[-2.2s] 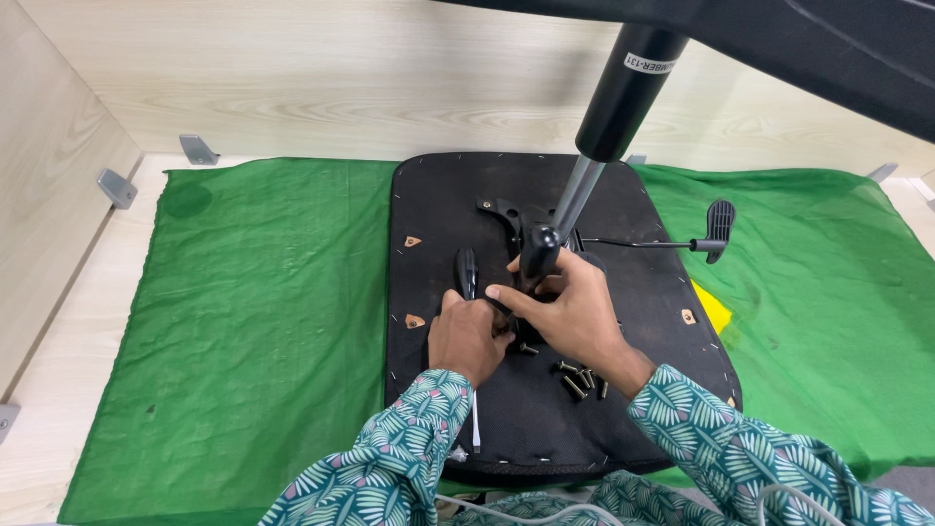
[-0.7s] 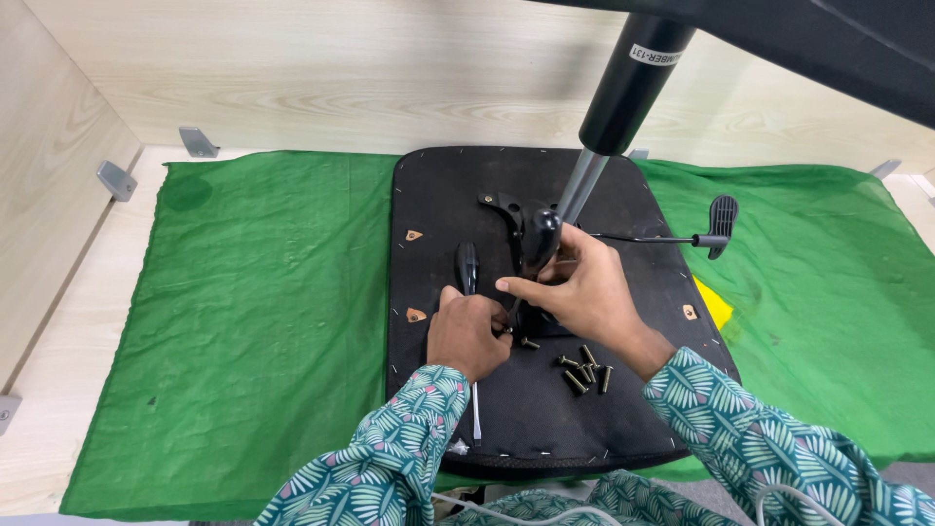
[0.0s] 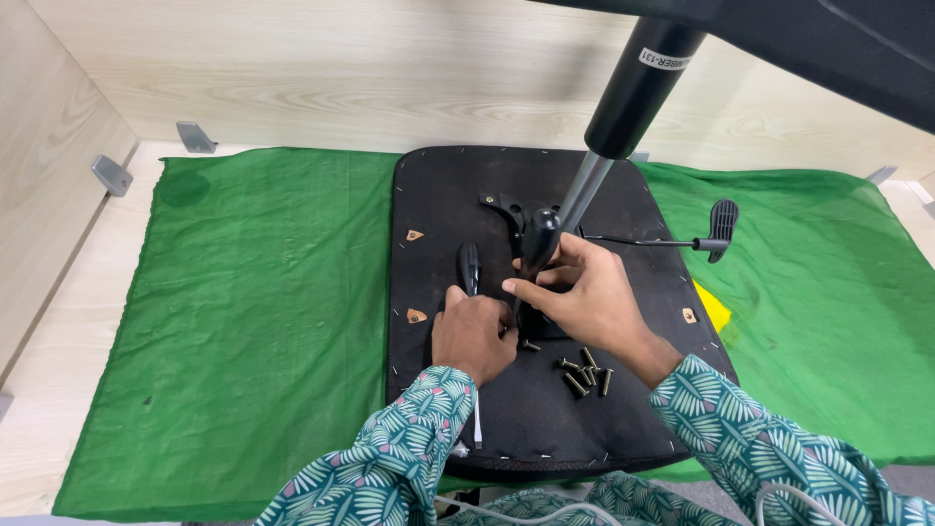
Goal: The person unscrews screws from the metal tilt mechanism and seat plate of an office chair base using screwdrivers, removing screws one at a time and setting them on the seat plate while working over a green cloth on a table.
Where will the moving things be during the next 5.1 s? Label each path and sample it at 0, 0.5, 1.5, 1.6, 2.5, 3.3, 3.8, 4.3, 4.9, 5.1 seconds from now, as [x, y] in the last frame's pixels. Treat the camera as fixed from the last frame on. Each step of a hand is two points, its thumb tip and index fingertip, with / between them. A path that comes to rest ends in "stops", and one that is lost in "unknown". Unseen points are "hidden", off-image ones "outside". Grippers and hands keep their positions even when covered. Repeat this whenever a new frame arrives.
black-handled screwdriver with dark shaft: [535, 256] [538, 251] [545, 258] [560, 247] [644, 285] [690, 322] [705, 318] [696, 325] [696, 315] [693, 312]
brass screw: hidden hidden hidden [510, 333] hidden [658, 344] stops
brass screw: hidden hidden hidden hidden hidden hidden [620, 340] [634, 336] [650, 330] [643, 331]
left hand: [511, 334]/[507, 331] [512, 333]/[504, 327] [519, 327]/[514, 321] [517, 337]/[514, 323] [544, 348]/[549, 336] [634, 354]/[625, 337] [633, 348]/[622, 336] [643, 331]/[637, 322] [655, 334]/[648, 330] [648, 335]/[641, 330]
right hand: [512, 288]/[524, 265] [515, 284]/[513, 251] [524, 280]/[543, 272] [536, 268]/[551, 266] [627, 307]/[621, 300] [656, 341]/[660, 331] [671, 336]/[676, 327] [665, 336]/[673, 327] [655, 322]/[672, 315] [650, 325]/[672, 311]

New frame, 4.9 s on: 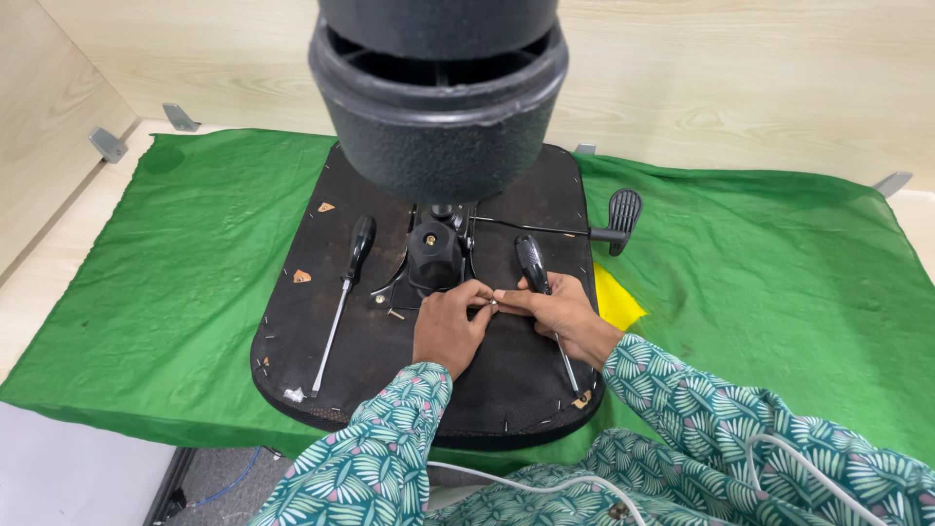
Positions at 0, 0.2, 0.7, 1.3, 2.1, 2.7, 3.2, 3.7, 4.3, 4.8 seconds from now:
black-handled screwdriver with dark shaft: [542, 292] [540, 289] [531, 291] [532, 293] [533, 292] [532, 294] [534, 265] [518, 244] [509, 246] [500, 233]
left hand: [495, 306]/[490, 302] [490, 307]/[484, 301] [484, 311]/[483, 304] [468, 320]/[474, 293] [437, 279]/[477, 295] [484, 312]/[483, 304] stops
right hand: [500, 295]/[521, 291] [495, 298]/[522, 286] [490, 303]/[517, 294] [492, 299]/[515, 293] [490, 300]/[518, 292] [486, 303]/[515, 292] [521, 247]/[518, 253] [506, 226]/[518, 216] [498, 235]/[515, 236] [488, 251]/[486, 221]

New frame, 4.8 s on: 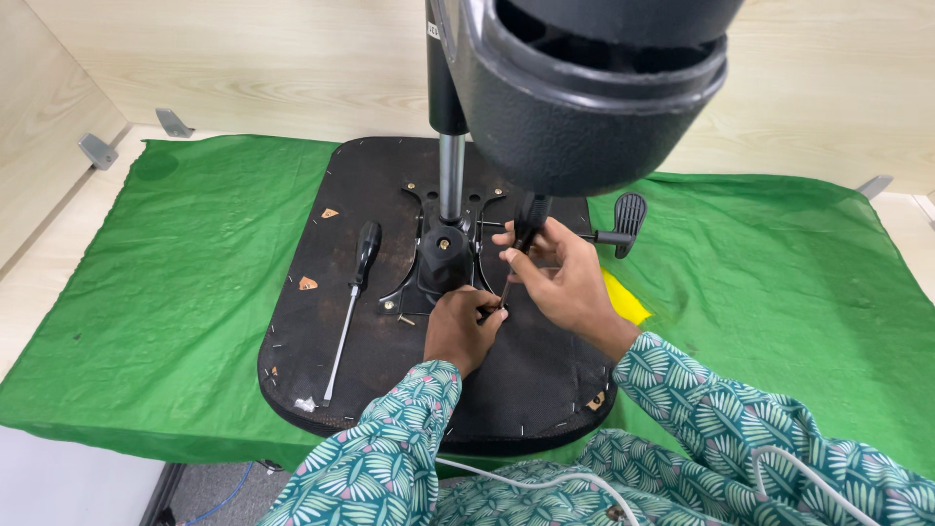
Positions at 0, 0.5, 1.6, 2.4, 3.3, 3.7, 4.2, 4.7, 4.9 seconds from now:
black-handled screwdriver with dark shaft: [523, 237] [525, 244] [507, 249] [532, 248] [528, 240] [532, 236] [518, 238] [518, 242] [521, 245]
right hand: [512, 254]/[509, 225] [498, 266]/[515, 243] [492, 272]/[505, 257] [504, 267]/[523, 257] [501, 256]/[514, 256] [513, 253]/[519, 229] [491, 258]/[516, 253] [489, 260]/[508, 254] [486, 262]/[507, 247]

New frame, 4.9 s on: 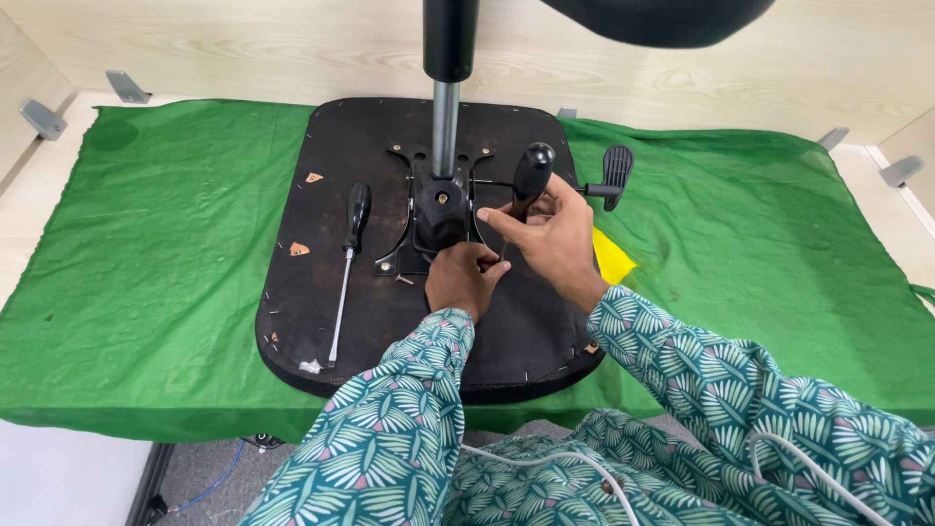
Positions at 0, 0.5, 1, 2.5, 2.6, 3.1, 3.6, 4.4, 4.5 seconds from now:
black-handled screwdriver with dark shaft: [523, 196] [524, 185] [534, 189] [525, 187] [519, 184] [504, 184] [518, 187] [524, 190] [532, 186]
right hand: [489, 213]/[508, 199] [507, 211]/[518, 207] [505, 210]/[518, 192] [506, 200]/[506, 179] [502, 200]/[502, 184] [491, 210]/[493, 195] [492, 212]/[522, 202] [494, 207]/[511, 193] [498, 206]/[509, 188]

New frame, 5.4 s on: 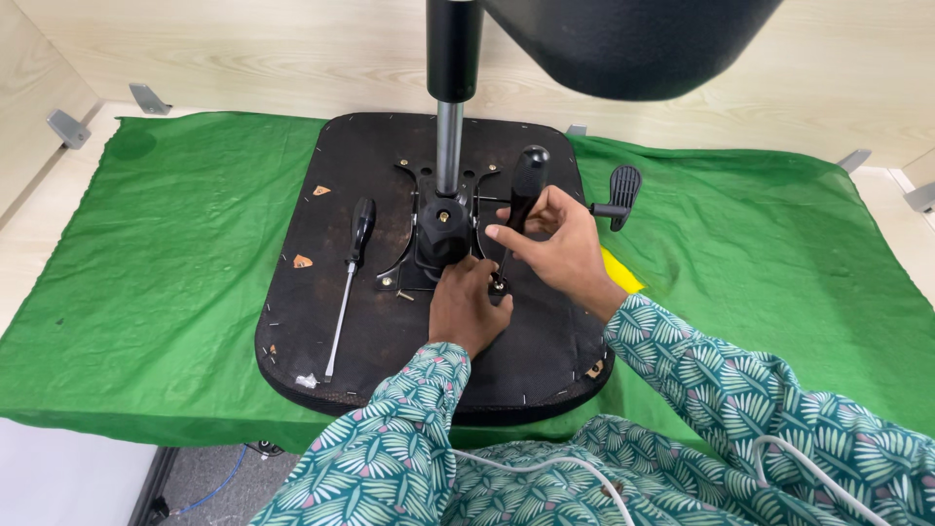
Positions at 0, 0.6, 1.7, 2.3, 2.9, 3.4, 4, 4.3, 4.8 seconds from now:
left hand: [508, 298]/[494, 271] [505, 298]/[497, 274] [506, 278]/[498, 275] [499, 289]/[497, 271] [501, 290]/[498, 271] [505, 282]/[497, 278] stops
right hand: [497, 229]/[517, 214] [492, 229]/[510, 222] [502, 231]/[501, 203] [494, 228]/[500, 213] [502, 221]/[500, 212] [506, 221]/[510, 210] [500, 223]/[508, 206] [488, 229]/[507, 208] [480, 231]/[502, 228]

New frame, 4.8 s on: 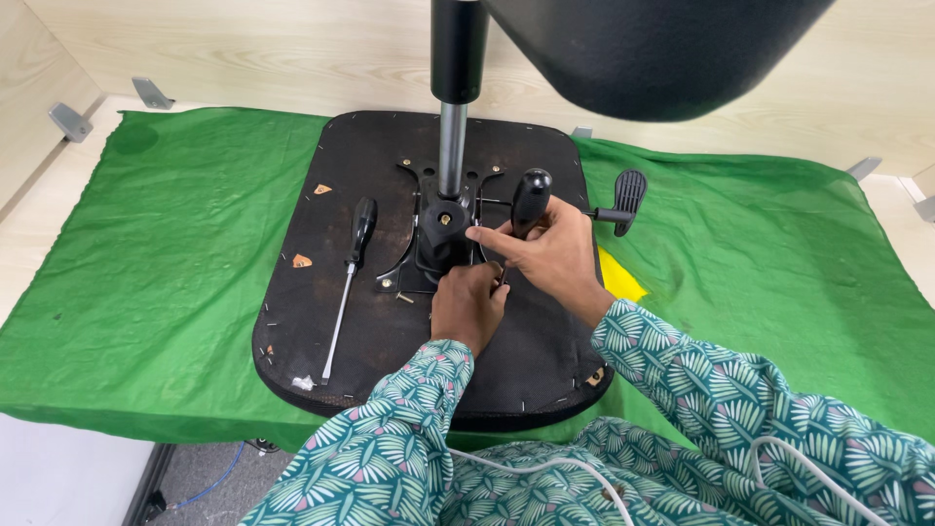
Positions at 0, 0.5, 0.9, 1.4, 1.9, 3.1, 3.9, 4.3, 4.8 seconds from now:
black-handled screwdriver with dark shaft: [523, 219] [508, 213] [518, 213] [528, 221] [512, 250] [496, 286] [600, 254] [603, 308] [616, 322]
brass screw: [405, 298] [405, 298] [405, 298] [405, 298] hidden [428, 289] [547, 325] [586, 361] [586, 370]
left hand: [507, 288]/[499, 278] [505, 289]/[493, 278] [503, 289]/[493, 285] [500, 297]/[497, 287] [464, 312]/[468, 301] [435, 294]/[423, 284] [555, 330]/[548, 317] [598, 368]/[586, 360] [608, 377]/[592, 368]
right hand: [481, 236]/[504, 233] [489, 234]/[507, 228] [499, 233]/[499, 213] [497, 234]/[510, 221] [475, 256]/[485, 264] [470, 304]/[468, 299] [563, 266]/[580, 262] [585, 339]/[601, 325] [601, 363]/[616, 339]

